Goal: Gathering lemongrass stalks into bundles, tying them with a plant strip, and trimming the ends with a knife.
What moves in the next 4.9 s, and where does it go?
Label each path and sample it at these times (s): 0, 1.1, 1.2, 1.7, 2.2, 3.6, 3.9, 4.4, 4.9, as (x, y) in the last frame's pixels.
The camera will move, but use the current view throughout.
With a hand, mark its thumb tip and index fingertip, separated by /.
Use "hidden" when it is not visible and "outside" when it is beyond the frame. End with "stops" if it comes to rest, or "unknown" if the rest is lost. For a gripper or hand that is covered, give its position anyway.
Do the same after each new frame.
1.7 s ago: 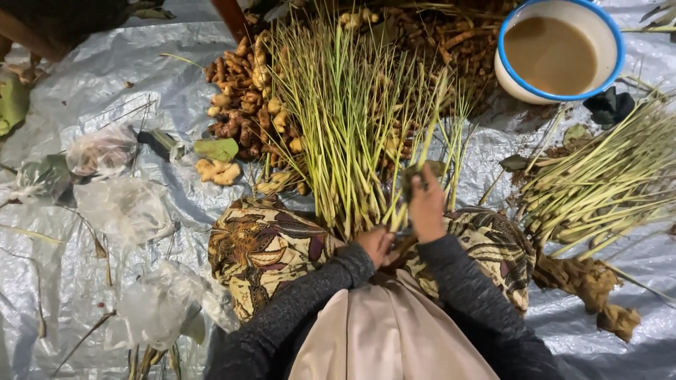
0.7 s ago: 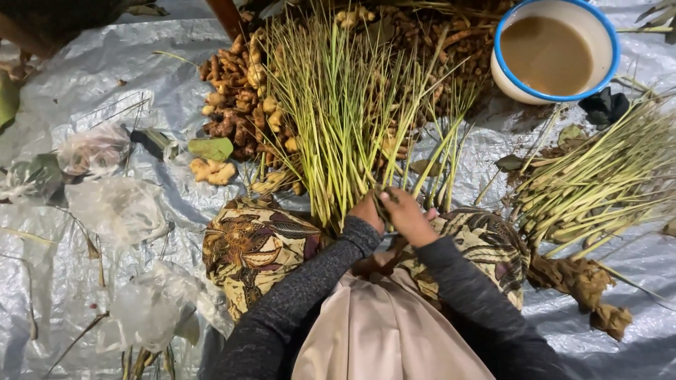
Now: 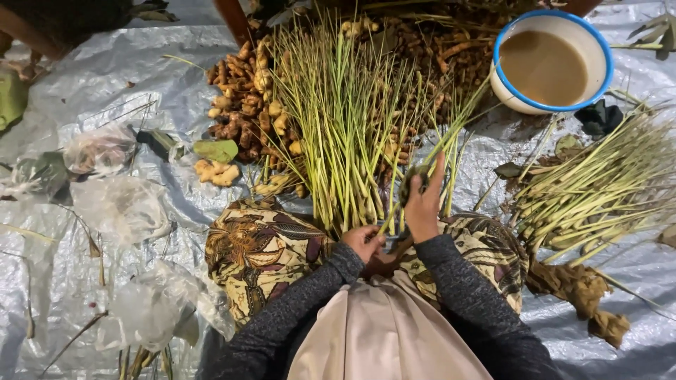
small dark scrubbing rag: (414, 179) (368, 211) (386, 197) (374, 212) (394, 191) (364, 216) (400, 191) (384, 202) (414, 186)
lemongrass stalk: (430, 158) (391, 157) (395, 161) (394, 159) (404, 162) (375, 148) (406, 162) (393, 155) (437, 141)
left hand: (383, 236)/(380, 233) (353, 214)/(358, 218) (358, 219)/(364, 221) (360, 222)/(362, 224) (355, 231)/(354, 244) (344, 217)/(345, 236) (367, 232)/(365, 248) (364, 226)/(360, 239) (400, 204)/(393, 221)
right hand: (416, 173)/(436, 152) (364, 200)/(359, 190) (377, 190)/(374, 181) (371, 204)/(366, 194) (380, 187)/(381, 176) (356, 208)/(350, 202) (391, 185)/(389, 181) (378, 198)/(375, 193) (410, 178)/(407, 175)

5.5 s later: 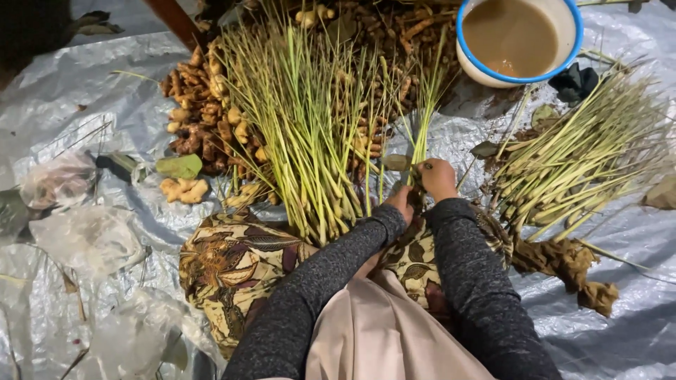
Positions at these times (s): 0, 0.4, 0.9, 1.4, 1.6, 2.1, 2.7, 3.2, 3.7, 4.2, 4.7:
small dark scrubbing rag: (417, 175) (430, 162) (367, 209) (367, 191) (356, 214) (375, 197) (334, 235) (373, 198) (346, 225) (354, 219) (349, 230)
lemongrass stalk: hidden (365, 163) (367, 156) (369, 176) (358, 176) (373, 188) (363, 182) (374, 183) (353, 176) (352, 233) (345, 217)
left hand: (409, 202)/(410, 188) (383, 215)/(369, 212) (363, 214)/(362, 202) (350, 248)/(349, 239) (336, 228)/(334, 223) (343, 241)/(345, 237) (331, 229)/(329, 229) (348, 243)/(352, 255) (335, 229)/(339, 242) (336, 212)/(332, 210) (295, 168)/(305, 178)
right hand: (419, 166)/(423, 167) (437, 151)/(431, 153) (360, 199)/(366, 204) (371, 173)/(369, 193) (345, 199)/(364, 180) (369, 186)/(363, 183) (325, 227)/(318, 216) (364, 186)/(362, 181) (333, 216)/(332, 209) (345, 216)/(346, 204) (340, 222)/(338, 223)

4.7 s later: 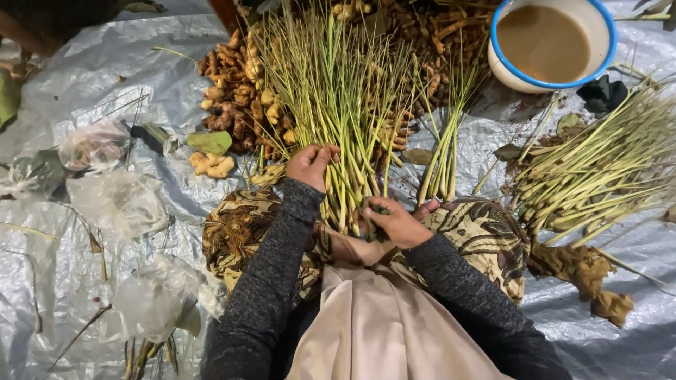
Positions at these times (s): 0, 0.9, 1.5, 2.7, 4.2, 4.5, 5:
small dark scrubbing rag: (373, 213) (376, 205) (373, 207) (397, 180) (416, 175) (368, 202) (399, 180)
lemongrass stalk: (370, 201) (361, 197) (367, 180) (407, 163) hidden hidden hidden
lemongrass stalk: hidden hidden hidden hidden (420, 184) (384, 160) (409, 163)
left hand: (329, 147)/(336, 158) (356, 180)/(360, 176) (355, 198)/(358, 201) (371, 227)/(374, 225) (382, 249)/(380, 262) (370, 222)/(362, 212) (374, 233)/(378, 230)
right hand: (365, 204)/(362, 206) (368, 199)/(363, 198) (366, 194)/(358, 184) (402, 179)/(397, 171) (424, 166)/(422, 175) (372, 214)/(373, 179) (391, 179)/(387, 170)

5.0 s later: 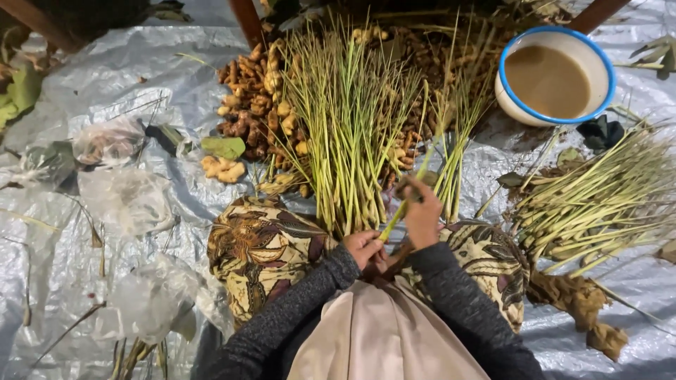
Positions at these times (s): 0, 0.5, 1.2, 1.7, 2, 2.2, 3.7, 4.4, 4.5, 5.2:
small dark scrubbing rag: (409, 192) (371, 224) (379, 218) (422, 191) (401, 200) (378, 217) (390, 214) (377, 219) (377, 220) (386, 212)
lemongrass stalk: (419, 176) (376, 177) (404, 166) (427, 184) (420, 170) (397, 149) (371, 196) (298, 189) (297, 195) (288, 227)
left hand: (380, 243)/(384, 240) (354, 224)/(361, 227) (366, 225)/(368, 236) (377, 232)/(381, 248) (369, 222)/(374, 241) (363, 217)/(371, 238) (371, 213)/(364, 211) (347, 203)/(350, 201) (351, 209)/(357, 209) (360, 213)/(359, 211)
right hand: (401, 191)/(398, 182) (365, 217)/(359, 208) (377, 210)/(372, 203) (413, 185)/(415, 175) (389, 199)/(388, 189) (368, 212)/(365, 203) (383, 212)/(380, 207) (371, 214)/(367, 205) (374, 213)/(369, 205) (378, 203)/(381, 198)

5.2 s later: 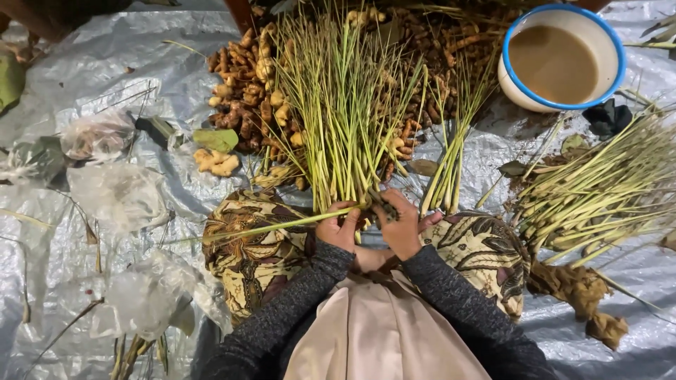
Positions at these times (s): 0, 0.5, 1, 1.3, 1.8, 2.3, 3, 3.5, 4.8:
small dark scrubbing rag: (383, 208) (379, 209) (380, 210) (377, 214) (398, 199) (444, 200) (369, 202) (420, 177) (404, 181)
lemongrass stalk: (283, 225) (287, 214) (292, 208) (287, 194) (389, 145) (448, 163) hidden hidden hidden
lemongrass stalk: hidden hidden hidden hidden hidden (344, 167) (359, 166) (414, 177) (398, 181)
left hand: (357, 209)/(356, 207) (350, 206)/(355, 204) (354, 210)/(353, 207) (357, 212)/(355, 206) (351, 198)/(348, 182) (349, 200)/(343, 204) (358, 213)/(355, 218) (381, 234)/(378, 240) (354, 232)/(361, 260)
right hand: (374, 199)/(378, 194) (367, 207)/(372, 210) (377, 199)/(376, 198) (373, 210)/(369, 213) (384, 193)/(388, 192) (439, 195)/(450, 200) (389, 192)/(374, 191) (405, 175)/(430, 154) (395, 177)/(394, 173)

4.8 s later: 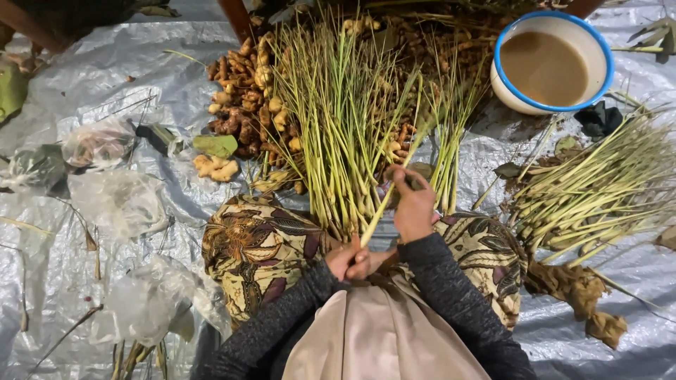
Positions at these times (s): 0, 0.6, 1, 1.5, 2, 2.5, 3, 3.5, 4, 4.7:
small dark scrubbing rag: (401, 182) (369, 221) (439, 183) (367, 218) (440, 184) (372, 215) (461, 180) (465, 176) (398, 194) (444, 176)
lemongrass stalk: (396, 182) (383, 165) (421, 191) (382, 158) (422, 193) (388, 161) (413, 215) (422, 207) (399, 182) (414, 189)
left hand: (353, 232)/(360, 260) (352, 218)/(359, 249) (367, 248)/(362, 277) (355, 212)/(356, 230) (366, 247)/(366, 267) (351, 219)/(355, 239) (348, 257)/(340, 276) (366, 264)/(378, 265) (361, 226)/(359, 218) (355, 242)/(360, 243)
right hand: (393, 177)/(392, 173) (356, 213)/(352, 205) (432, 171)/(441, 169) (355, 212)/(347, 203) (433, 171)/(445, 170) (360, 206)/(358, 200) (460, 167)/(466, 166) (464, 163)/(465, 161) (383, 189)/(383, 184) (429, 165)/(430, 162)

